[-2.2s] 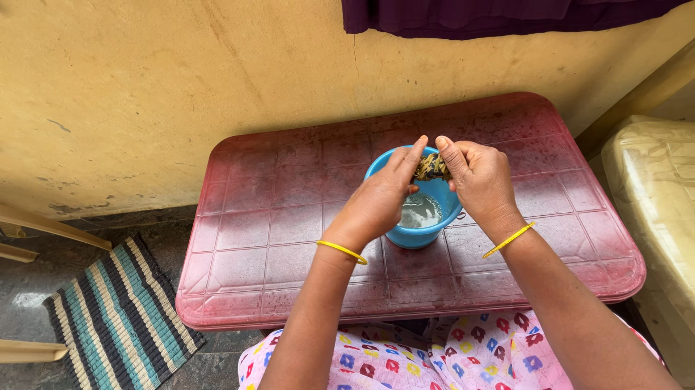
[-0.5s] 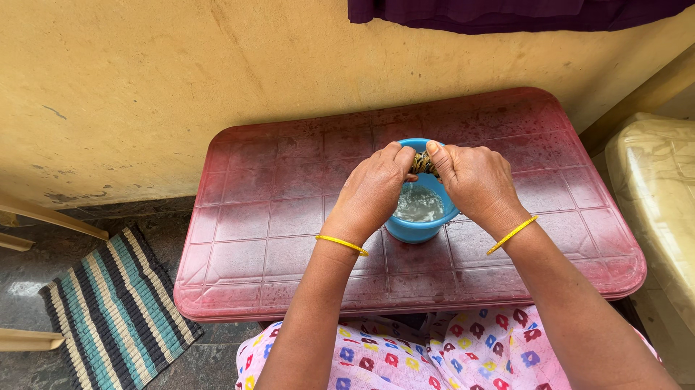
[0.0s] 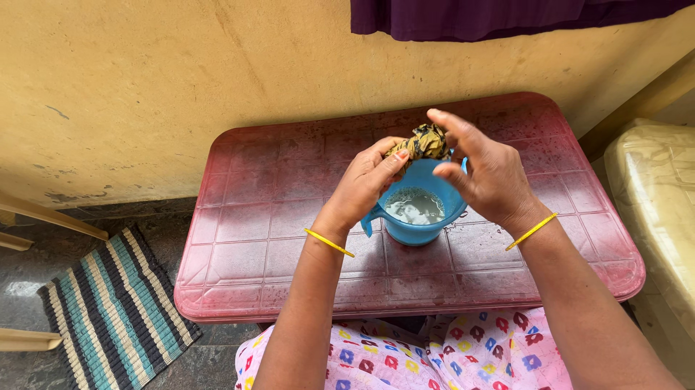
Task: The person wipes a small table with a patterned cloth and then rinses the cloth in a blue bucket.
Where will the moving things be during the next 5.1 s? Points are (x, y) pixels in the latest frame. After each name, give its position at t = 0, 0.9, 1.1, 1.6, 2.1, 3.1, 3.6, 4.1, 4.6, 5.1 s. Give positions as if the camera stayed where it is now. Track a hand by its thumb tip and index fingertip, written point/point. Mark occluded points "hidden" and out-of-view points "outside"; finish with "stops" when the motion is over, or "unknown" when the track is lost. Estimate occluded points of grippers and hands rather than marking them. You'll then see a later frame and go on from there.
yellow and black patterned cloth: (419, 146) (419, 159) (419, 160) (360, 109) (376, 131) (400, 164) (388, 175) (388, 175) (388, 175) (401, 196)
small blue plastic bucket with handle: (415, 200) (415, 200) (415, 200) (415, 200) (423, 189) outside outside outside outside hidden
left hand: (409, 156)/(418, 151) (415, 170)/(405, 160) (415, 170)/(405, 161) (365, 135)/(360, 120) (375, 165)/(381, 162) (406, 180)/(406, 142) outside outside (379, 183)/(370, 150) (376, 187)/(377, 185)
right hand: (435, 164)/(437, 120) (431, 154)/(439, 168) (431, 154)/(438, 167) (444, 137)/(451, 125) (461, 174)/(452, 163) outside outside outside (476, 134)/(480, 119) (416, 169)/(413, 164)

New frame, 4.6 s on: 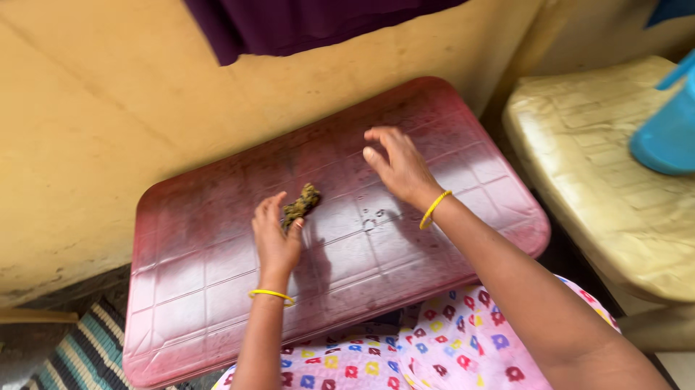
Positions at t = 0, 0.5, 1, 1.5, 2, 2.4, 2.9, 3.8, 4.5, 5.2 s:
yellow and black patterned cloth: (301, 206) (322, 227) (327, 239) (325, 217) (339, 195) (331, 198) (319, 206) (316, 186) (381, 211) (361, 189)
left hand: (302, 218)/(284, 190) (301, 223)/(300, 221) (313, 242)/(314, 223) (295, 214)/(306, 207) (333, 227)/(334, 210) (318, 221)/(313, 218) (303, 215)/(297, 215) (250, 206)/(243, 190) (335, 244)/(336, 227) (271, 208)/(268, 192)
right hand: (369, 154)/(371, 137) (335, 195)/(335, 189) (342, 251)/(343, 226) (346, 219)/(344, 208) (357, 186)/(357, 185) (362, 196)/(364, 190) (339, 206)/(349, 206) (396, 144)/(397, 146) (410, 228)/(407, 218) (408, 162)/(405, 150)

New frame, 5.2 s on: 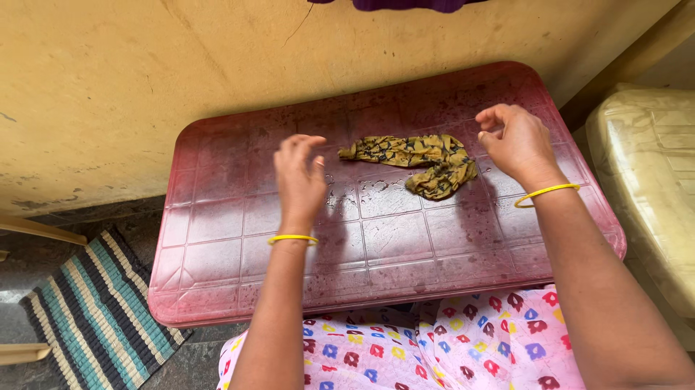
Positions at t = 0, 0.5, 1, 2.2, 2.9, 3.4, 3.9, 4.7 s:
yellow and black patterned cloth: (418, 158) (423, 155) (404, 177) (411, 221) (497, 151) (434, 144) (195, 268) (592, 183)
left hand: (324, 159)/(325, 141) (457, 183)/(445, 152) (392, 220)/(395, 198) (320, 184)/(325, 168) (282, 211)/(272, 192) (290, 204)/(279, 196) (270, 180)/(249, 158) (307, 222)/(301, 214)
right hand: (479, 137)/(478, 125) (513, 136)/(509, 130) (525, 134)/(520, 130) (444, 233)/(443, 222) (543, 120)/(549, 124) (410, 154)/(421, 137) (223, 285)/(202, 287) (585, 216)/(595, 200)

